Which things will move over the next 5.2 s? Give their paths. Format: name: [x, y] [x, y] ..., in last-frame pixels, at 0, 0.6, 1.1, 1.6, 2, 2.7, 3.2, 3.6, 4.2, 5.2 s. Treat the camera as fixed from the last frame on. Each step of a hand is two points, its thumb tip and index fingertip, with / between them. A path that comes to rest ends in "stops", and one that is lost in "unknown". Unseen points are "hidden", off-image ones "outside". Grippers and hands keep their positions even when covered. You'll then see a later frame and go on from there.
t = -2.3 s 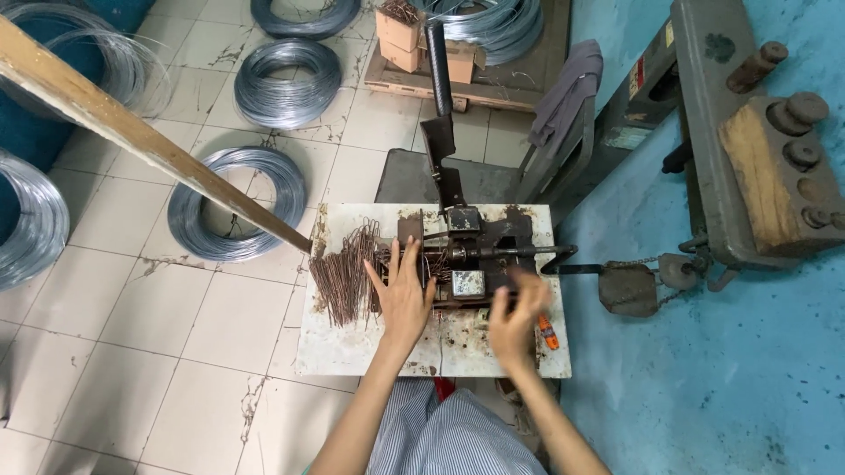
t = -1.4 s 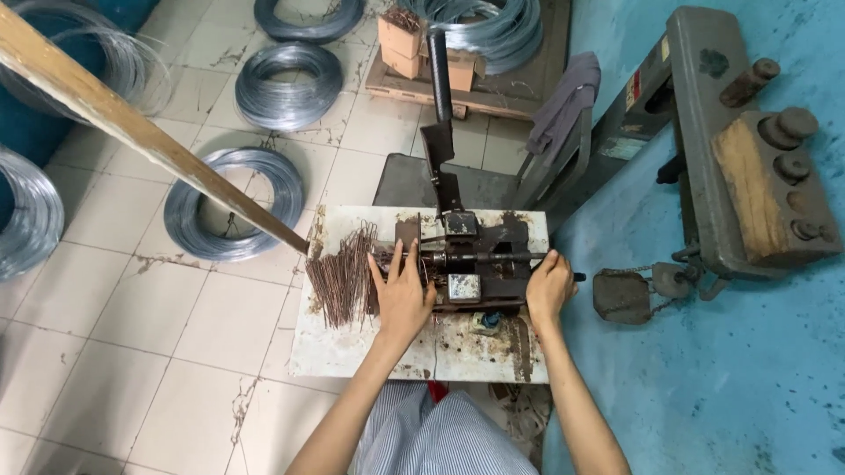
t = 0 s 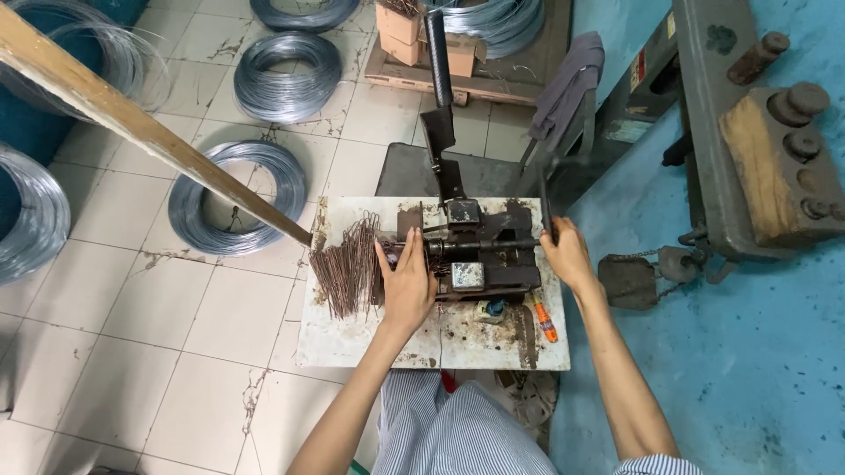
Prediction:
black metal crank handle: [549, 218] [568, 254] [567, 256] [567, 257] [568, 259] [567, 262] [567, 263] [556, 264] [558, 321] [563, 164]
black clamp lever with long handle: [442, 92] [442, 92] [442, 92] [450, 93] [491, 270] [479, 290] [475, 286] [474, 285] [473, 275] [474, 274]
left hand: [427, 275]/[420, 236] [439, 259]/[415, 221] [450, 130]/[417, 89] [470, 90]/[455, 84] [530, 284]/[513, 281] [496, 417]/[523, 352] [538, 334]/[534, 313] [535, 331]/[530, 312] [533, 321]/[527, 305] [535, 324]/[530, 293]
right hand: [542, 231]/[547, 224] [554, 223]/[555, 242] [535, 225]/[540, 219] [534, 224]/[536, 225] [534, 224]/[535, 227] [535, 227]/[538, 225] [559, 229]/[551, 229] [549, 276]/[555, 257] [565, 334]/[566, 320] [579, 178]/[592, 133]

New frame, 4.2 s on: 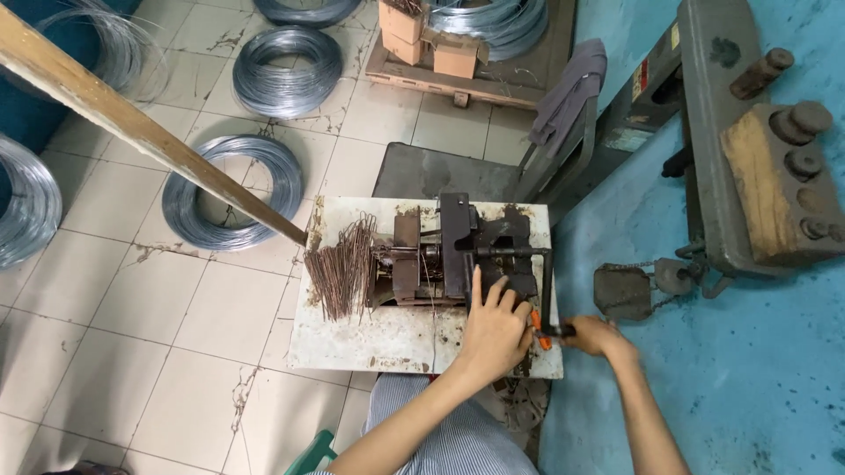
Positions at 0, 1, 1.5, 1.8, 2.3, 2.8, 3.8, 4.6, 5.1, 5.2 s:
black metal crank handle: [554, 327] [565, 171] [554, 262] [546, 303] [595, 309] [591, 183] [549, 320] [575, 165] [541, 218] [541, 242]
left hand: [530, 328]/[524, 312] [532, 331]/[527, 300] [529, 322]/[526, 290] [529, 322]/[525, 285] [528, 335]/[523, 302] stops
right hand: [561, 340]/[562, 327] [580, 185]/[595, 140] [554, 277]/[539, 251] [554, 324]/[551, 315] [630, 326]/[609, 307] [619, 180]/[622, 139] [565, 335]/[552, 321] [594, 176]/[602, 151] [567, 220]/[551, 182] [550, 240]/[540, 212]

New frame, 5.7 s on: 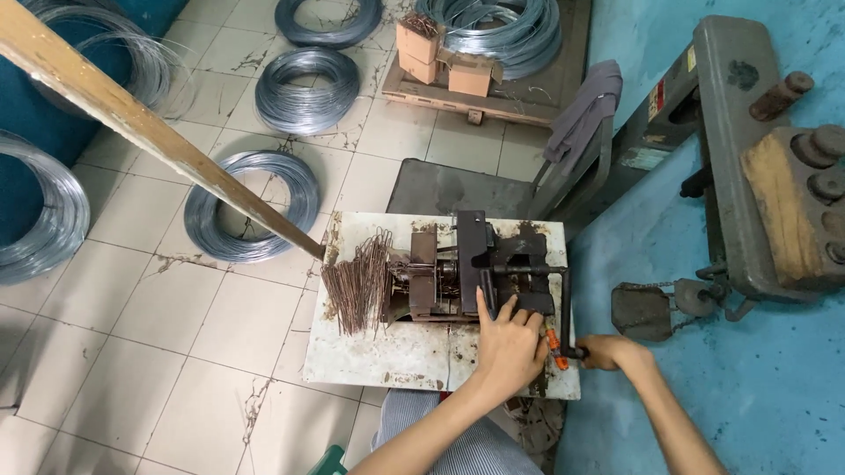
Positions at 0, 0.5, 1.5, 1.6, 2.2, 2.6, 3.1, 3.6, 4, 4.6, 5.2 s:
black metal crank handle: [566, 346] [620, 294] [560, 268] [563, 277] [599, 348] [615, 246] [574, 190] [555, 247] [561, 294] [612, 304] [612, 334]
right hand: [582, 367]/[577, 350] [654, 315]/[629, 290] [554, 277]/[554, 255] [570, 303]/[559, 299] [631, 367]/[609, 349] [649, 264]/[637, 247] [583, 196]/[597, 152] [552, 236]/[554, 219] [559, 317]/[560, 298] [639, 329]/[629, 303] [628, 352]/[612, 343]

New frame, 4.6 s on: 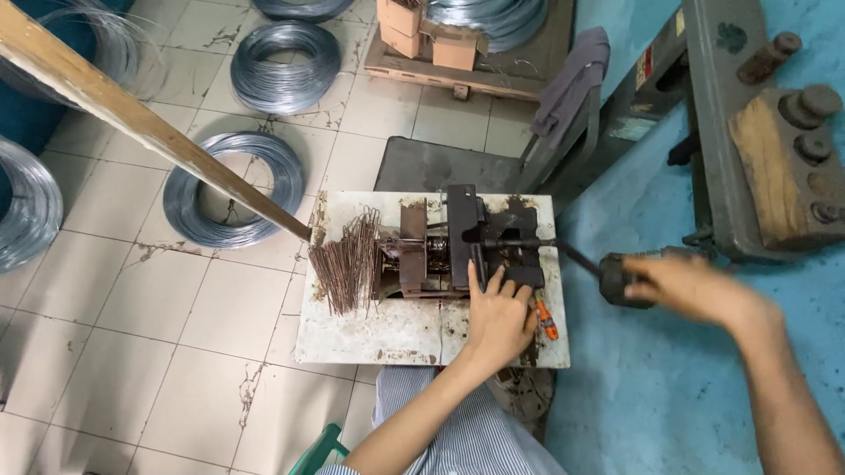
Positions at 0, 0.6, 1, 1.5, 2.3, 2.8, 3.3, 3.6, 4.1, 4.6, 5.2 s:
black metal crank handle: [601, 273] [601, 303] [548, 290] [582, 261] [582, 261] [582, 261] [582, 261] [576, 259] [573, 271] [571, 270] [566, 255]
black clamp lever with long handle: [478, 268] [478, 268] [480, 269] [480, 293] [471, 103] [455, 85] stops
left hand: [536, 314]/[528, 294] [533, 309]/[529, 291] [527, 305]/[528, 287] [450, 233]/[441, 206] [434, 236]/[427, 200] [431, 235]/[429, 201] [432, 236]/[431, 202] [430, 234]/[430, 202] [427, 229]/[430, 205] stops
right hand: [628, 298]/[618, 273] [617, 321]/[601, 313] [549, 306]/[548, 285] [467, 352]/[482, 330] [447, 102]/[465, 87] [437, 57]/[461, 47] [479, 136]/[485, 136] [553, 209]/[545, 221] [548, 230]/[540, 244] [550, 224]/[539, 239] [572, 224]/[561, 235]

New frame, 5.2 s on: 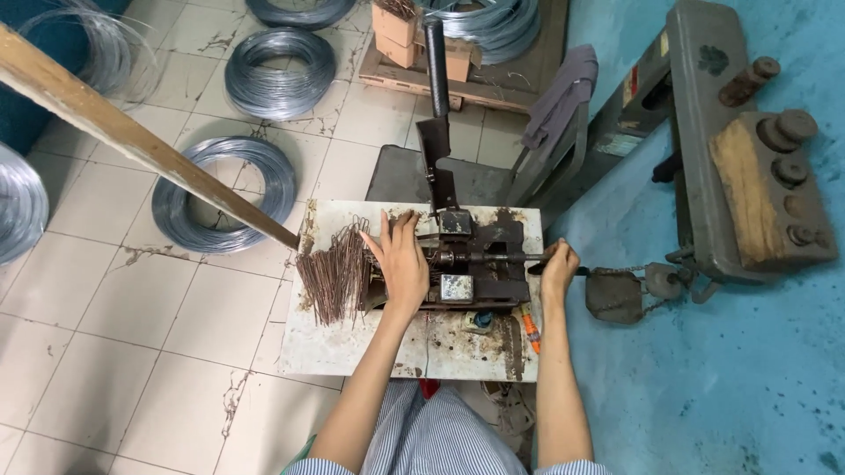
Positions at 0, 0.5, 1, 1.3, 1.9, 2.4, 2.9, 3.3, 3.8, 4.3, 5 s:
left hand: [411, 240]/[417, 216] [387, 252]/[395, 235] [382, 257]/[387, 246] [382, 258]/[389, 248] [385, 264]/[393, 244] [391, 261]/[397, 241] [395, 264]/[400, 247] [395, 259]/[398, 249] [395, 261]/[401, 249] [393, 257]/[397, 244] [397, 252]/[394, 250]
right hand: [561, 238]/[550, 249] [427, 262]/[430, 255] [426, 259]/[429, 259] [426, 264]/[429, 263] [424, 265]/[428, 259] [423, 265]/[430, 251] [420, 258]/[424, 253] [419, 258]/[423, 253] [421, 258]/[426, 253] [424, 258]/[426, 256] [426, 262]/[430, 259]

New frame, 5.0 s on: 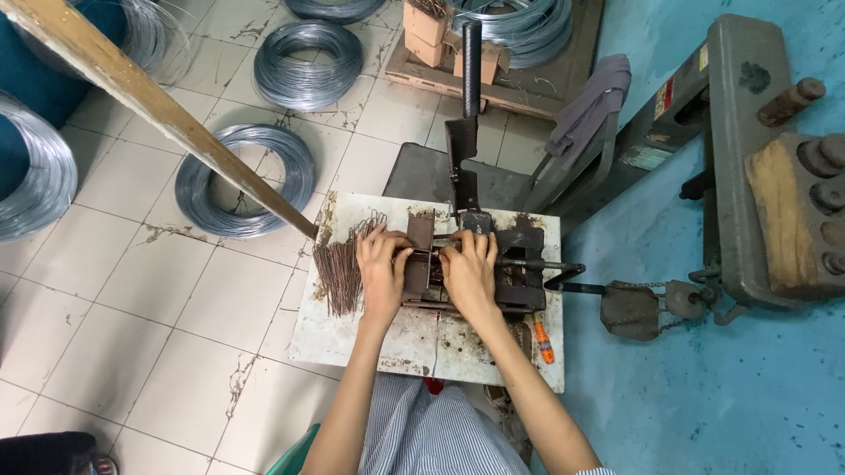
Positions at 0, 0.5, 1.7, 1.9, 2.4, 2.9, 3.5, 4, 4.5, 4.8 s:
thin copper-colored wire piece: hidden hidden hidden hidden hidden [356, 242] [373, 214] [444, 242] [450, 250] [447, 251]
left hand: [412, 248]/[410, 246] [422, 244]/[417, 242] [362, 275]/[356, 269] [363, 271]/[352, 263] [355, 254]/[347, 255] [359, 240]/[354, 237] [384, 231]/[384, 230] [419, 251]/[422, 246] [402, 268]/[404, 253] [405, 274]/[406, 245]
right hand: [440, 261]/[443, 259] [446, 257]/[446, 254] [385, 304]/[376, 283] [368, 312]/[373, 279] [366, 316]/[367, 288] [370, 315]/[366, 292] [394, 264]/[406, 240] [482, 262]/[476, 258] [501, 256]/[493, 254] [490, 257]/[486, 257]

